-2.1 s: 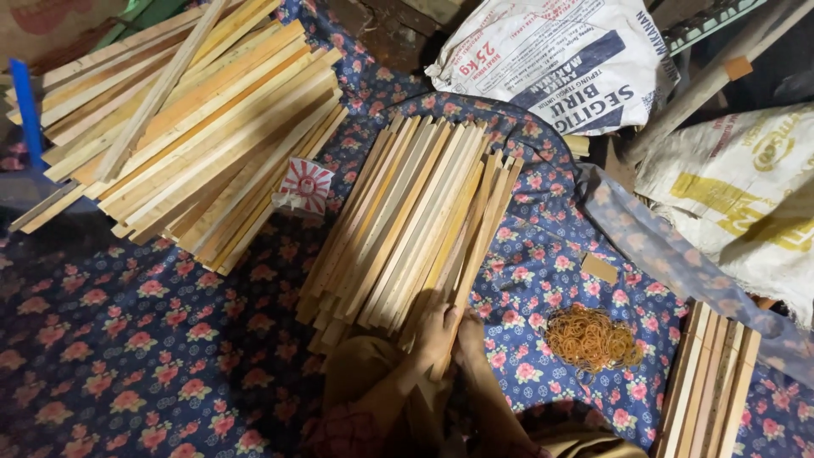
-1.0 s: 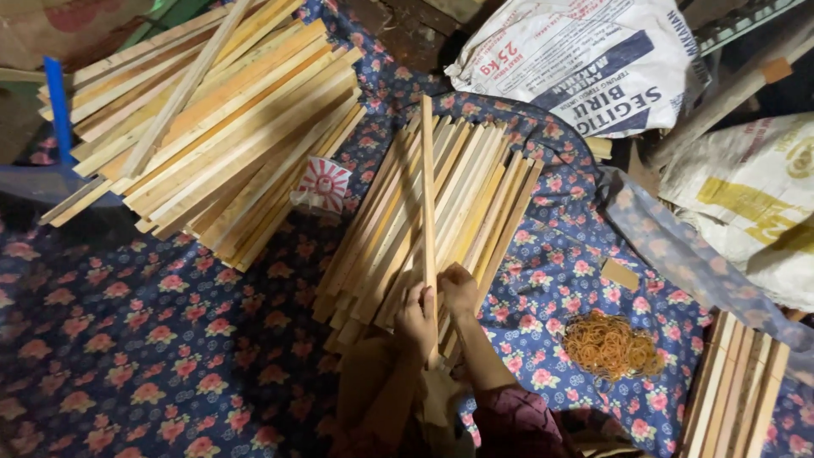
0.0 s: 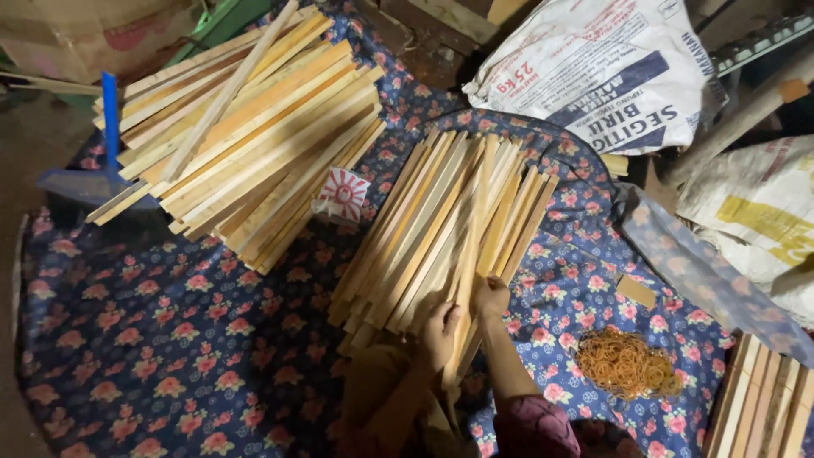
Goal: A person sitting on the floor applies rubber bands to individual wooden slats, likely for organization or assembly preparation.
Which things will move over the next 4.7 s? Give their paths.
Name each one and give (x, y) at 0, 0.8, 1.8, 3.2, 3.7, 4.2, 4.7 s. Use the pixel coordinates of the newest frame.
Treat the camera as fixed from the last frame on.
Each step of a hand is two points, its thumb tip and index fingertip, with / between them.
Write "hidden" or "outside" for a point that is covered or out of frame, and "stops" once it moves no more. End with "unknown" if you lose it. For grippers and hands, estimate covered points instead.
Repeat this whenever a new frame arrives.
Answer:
bundle of pale yellow wooden slats: (471, 261) (576, 351) (579, 306) (558, 450) outside outside outside
left hand: (460, 310)/(456, 304) (545, 392)/(543, 372) (587, 308)/(606, 314) outside outside outside (575, 456)/outside
right hand: (482, 277)/(484, 275) (572, 352)/(573, 335) (553, 442)/(578, 417) outside/(637, 417) outside/(607, 446) (652, 427)/(649, 428) (628, 418)/(637, 420)

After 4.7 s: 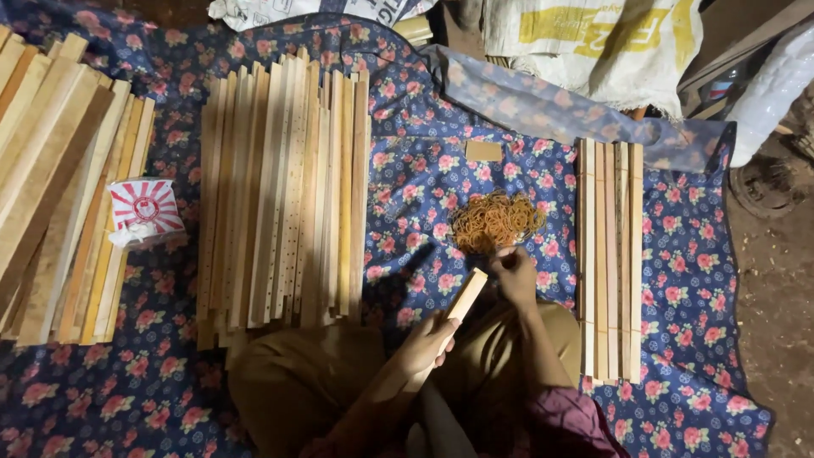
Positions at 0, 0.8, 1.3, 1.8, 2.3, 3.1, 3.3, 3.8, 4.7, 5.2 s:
bundle of pale yellow wooden slats: (432, 342) (424, 364) (404, 362) (406, 377) (397, 401) (393, 407) (402, 393) (421, 371) (343, 368) (384, 176)
thin tan rubber band: (506, 251) (490, 302) (439, 345) (459, 340) (482, 327) (482, 331) (506, 314) (492, 303) (473, 339) hidden
left hand: (454, 322)/(455, 328) (447, 360)/(447, 349) (429, 342)/(426, 310) (426, 355)/(426, 329) (436, 394)/(438, 360) (464, 377)/(449, 361) (446, 383)/(431, 368) (450, 364)/(443, 358) (440, 357)/(428, 335) (383, 265)/(335, 241)
right hand: (493, 262)/(500, 259) (487, 310)/(498, 285) (447, 368)/(444, 350) (498, 368)/(503, 346) (489, 333)/(487, 309) (529, 279)/(522, 298) (559, 261)/(542, 264) (488, 291)/(474, 292) (453, 367)/(465, 306) (432, 321)/(434, 307)

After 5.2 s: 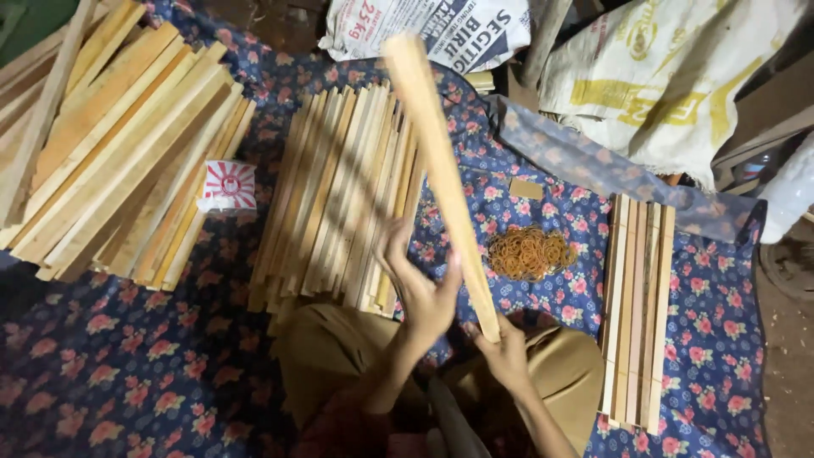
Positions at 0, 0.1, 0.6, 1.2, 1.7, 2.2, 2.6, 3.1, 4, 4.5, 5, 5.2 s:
bundle of pale yellow wooden slats: (449, 197) (477, 171) (574, 222) (452, 378) (458, 374) (458, 373) (452, 380) (438, 364) (439, 361) (439, 370) (442, 379) (442, 381)
thin tan rubber band: hidden hidden hidden hidden hidden hidden hidden (531, 284) (470, 337) (477, 336) (508, 313) (511, 323)
left hand: (456, 253)/(423, 225) (468, 234)/(445, 194) (537, 267)/(544, 258) (454, 372)/(475, 387) (476, 356)/(485, 352) (480, 378)/(470, 365) (468, 373)/(459, 375) (455, 355)/(452, 360) (464, 327)/(461, 337) (471, 336)/(471, 343) (481, 359)/(477, 366) (480, 361)/(475, 367)
right hand: (471, 332)/(473, 321) (458, 319)/(463, 315) (384, 378)/(379, 355) (516, 319)/(534, 263) (514, 318)/(543, 279) (498, 318)/(526, 295) (495, 330)/(517, 304) (527, 288)/(528, 288) (472, 338)/(473, 338) (495, 337)/(488, 327) (499, 319)/(500, 303) (499, 323)/(504, 302)

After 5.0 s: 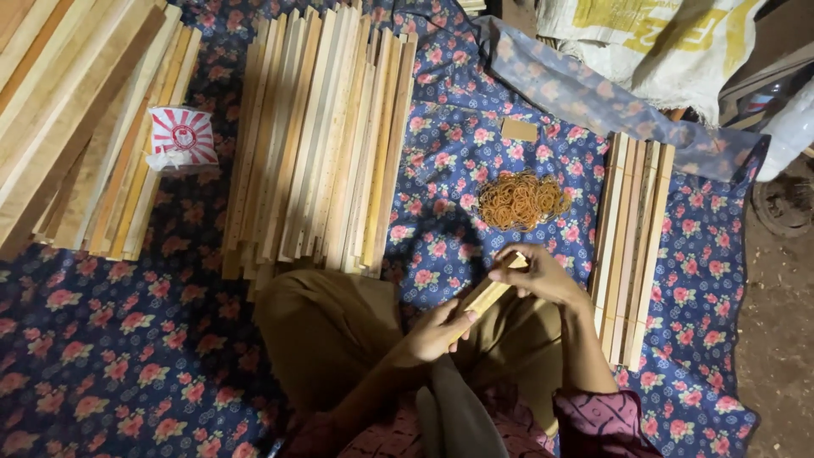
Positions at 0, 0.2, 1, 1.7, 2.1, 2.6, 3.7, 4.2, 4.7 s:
bundle of pale yellow wooden slats: (435, 338) (435, 340) (426, 332) (400, 368) (412, 366) (419, 353) (537, 254) (550, 257) (556, 242)
thin tan rubber band: (504, 268) (507, 279) (496, 308) (525, 304) (524, 300) (508, 300) hidden hidden hidden
left hand: (475, 316)/(471, 323) (474, 319)/(468, 324) (464, 298)/(469, 270) (481, 346)/(491, 315) (486, 337)/(486, 319) (494, 328)/(495, 298) (451, 318)/(461, 324) (471, 338)/(451, 339) (511, 324)/(507, 317)
right hand: (495, 276)/(495, 258) (494, 280)/(500, 257) (519, 339)/(515, 358) (521, 288)/(524, 275) (555, 271)/(532, 260) (536, 280)/(511, 261) (674, 162)/(639, 169) (655, 164)/(637, 172) (522, 300)/(513, 293)

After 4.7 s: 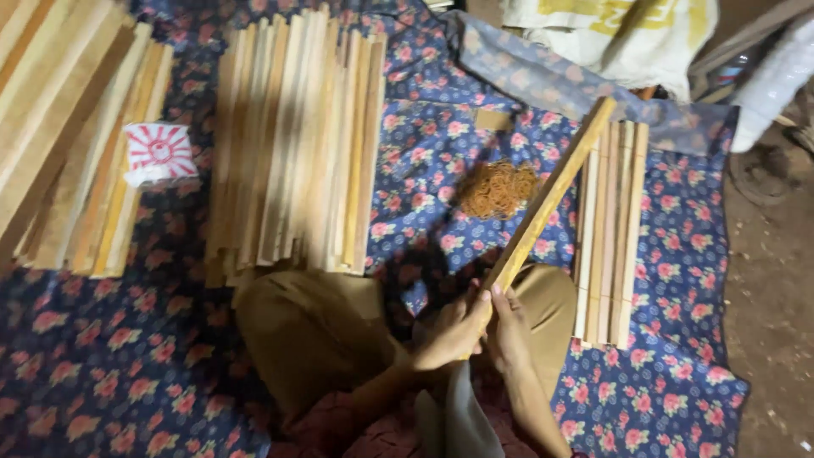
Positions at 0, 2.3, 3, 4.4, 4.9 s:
bundle of pale yellow wooden slats: (532, 229) (585, 193) stops
bundle of brown and pale wooden slats: hidden hidden (359, 161) (314, 167) (319, 172)
left hand: (489, 310)/(488, 306) (493, 245)/(502, 235) (336, 220)/(345, 212) (338, 208)/(325, 192) (337, 205)/(326, 196)
right hand: (498, 287)/(492, 281) (522, 247)/(515, 242) (366, 237)/(372, 229) (372, 228)/(375, 225) (354, 222)/(366, 226)

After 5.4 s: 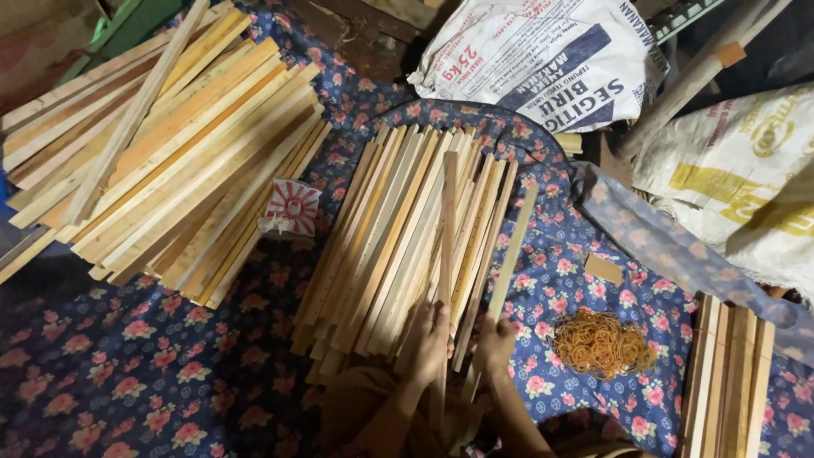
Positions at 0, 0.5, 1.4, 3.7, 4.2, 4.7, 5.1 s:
bundle of brown and pale wooden slats: (445, 282) (460, 303) (462, 299) (577, 358) (519, 411) outside (520, 455)
left hand: (446, 309)/(452, 314) (451, 321)/(457, 312) (453, 318)/(465, 316) (446, 436)/(437, 408) (447, 428)/(459, 391) (565, 435)/outside (559, 434)/outside
right hand: (489, 313)/(485, 316) (477, 293)/(477, 296) (458, 300)/(461, 315) (570, 416)/(571, 372) (495, 452)/(493, 408) outside outside

